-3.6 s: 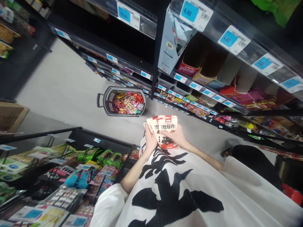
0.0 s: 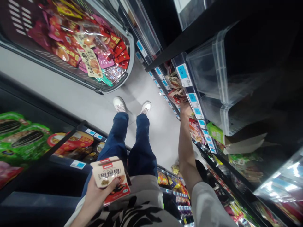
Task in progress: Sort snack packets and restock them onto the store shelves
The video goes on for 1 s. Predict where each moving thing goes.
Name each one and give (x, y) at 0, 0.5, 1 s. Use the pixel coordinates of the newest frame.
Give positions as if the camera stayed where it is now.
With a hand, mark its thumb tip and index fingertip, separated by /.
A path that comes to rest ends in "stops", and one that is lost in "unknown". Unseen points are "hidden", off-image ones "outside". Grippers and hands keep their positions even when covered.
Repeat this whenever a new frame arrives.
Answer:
bunch of cream and red snack packets: (111, 180) (113, 161) (143, 129)
left hand: (121, 175)/(111, 171) (122, 159)/(112, 152) (147, 135)/(143, 122)
right hand: (181, 99)/(183, 100) (182, 101)/(185, 102) (177, 106)/(178, 102)

